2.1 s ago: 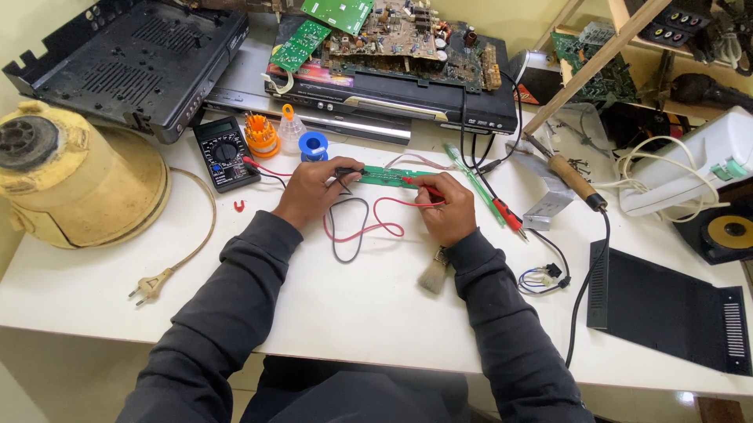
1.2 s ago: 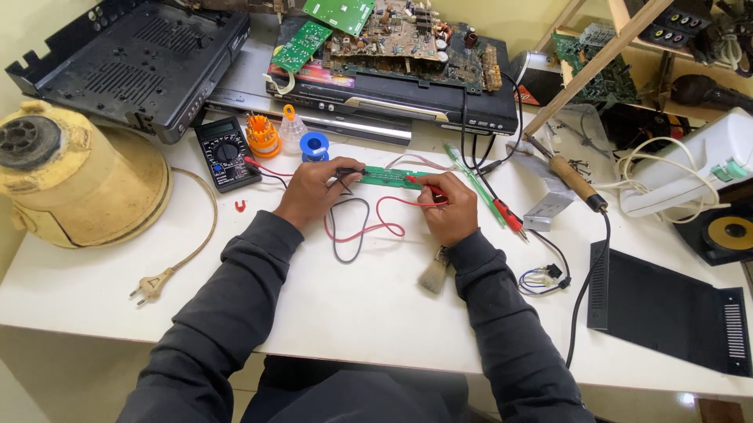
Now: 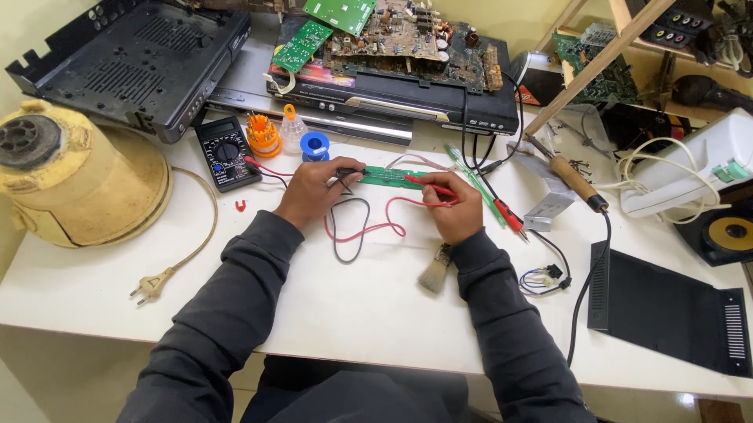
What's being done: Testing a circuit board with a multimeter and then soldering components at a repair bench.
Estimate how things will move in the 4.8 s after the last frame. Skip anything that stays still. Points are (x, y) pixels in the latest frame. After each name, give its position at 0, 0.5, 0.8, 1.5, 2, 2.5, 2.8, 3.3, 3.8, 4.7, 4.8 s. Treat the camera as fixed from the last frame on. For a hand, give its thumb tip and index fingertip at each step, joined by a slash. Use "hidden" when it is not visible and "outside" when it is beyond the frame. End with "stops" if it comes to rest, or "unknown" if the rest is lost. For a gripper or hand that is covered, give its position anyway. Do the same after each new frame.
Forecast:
red multimeter probe: (431, 186) (454, 178) (441, 186) (426, 190) stops
right hand: (427, 186)/(422, 178) (463, 166)/(449, 170) (422, 184)/(431, 175) (416, 188)/(410, 180) (426, 184)/(420, 180) (422, 186)/(417, 181) stops

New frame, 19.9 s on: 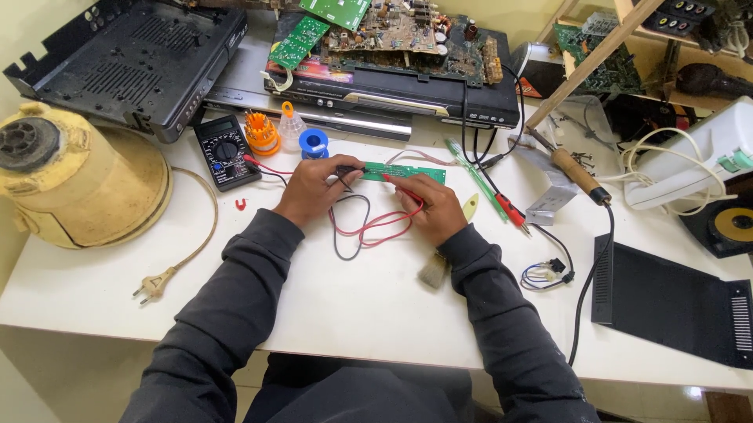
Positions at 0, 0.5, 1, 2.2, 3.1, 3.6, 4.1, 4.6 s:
red multimeter probe: (405, 189) (403, 190) (402, 190) (402, 190) (442, 179) (456, 175) (467, 167) (370, 213)
black multimeter probe: (345, 169) (344, 169) (344, 169) (344, 169) (342, 168) (338, 165) (335, 163) (325, 176)
left hand: (358, 171)/(363, 162) (357, 172)/(362, 163) (357, 172)/(363, 163) (358, 171)/(363, 164) (356, 166)/(362, 158) (354, 163)/(358, 156) (350, 160)/(355, 154) (327, 161)/(348, 162)
right hand: (400, 192)/(389, 178) (399, 192)/(389, 177) (397, 194)/(386, 179) (397, 193)/(386, 178) (432, 175)/(427, 165) (450, 172)/(445, 164) (460, 168)/(452, 157) (381, 230)/(362, 215)

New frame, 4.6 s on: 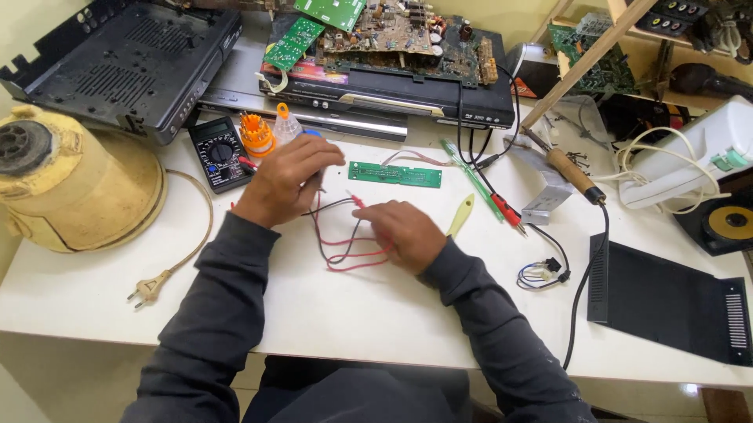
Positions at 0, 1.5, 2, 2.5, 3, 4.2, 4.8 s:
red multimeter probe: (367, 214) (351, 230) stops
black multimeter probe: (321, 176) (343, 182) stops
blue solder spool: (311, 133) (311, 133) (311, 133) (319, 147) (320, 147) (335, 150) (339, 154)
wooden-handled soldering iron: (568, 170) (568, 170) (570, 171) (571, 172) (572, 171) (556, 187) (473, 201)
left hand: (324, 162)/(345, 163) (312, 170)/(329, 162) (312, 155)/(313, 125) (323, 157)/(317, 122) (322, 153)/(316, 117) (338, 152)/(315, 113) (345, 162)/(329, 122)
right hand: (378, 230)/(359, 216) (566, 202)/(568, 200) (574, 186)/(598, 208) (560, 170)/(593, 172) (565, 165)/(588, 163) (548, 172)/(554, 159) (450, 196)/(456, 176)

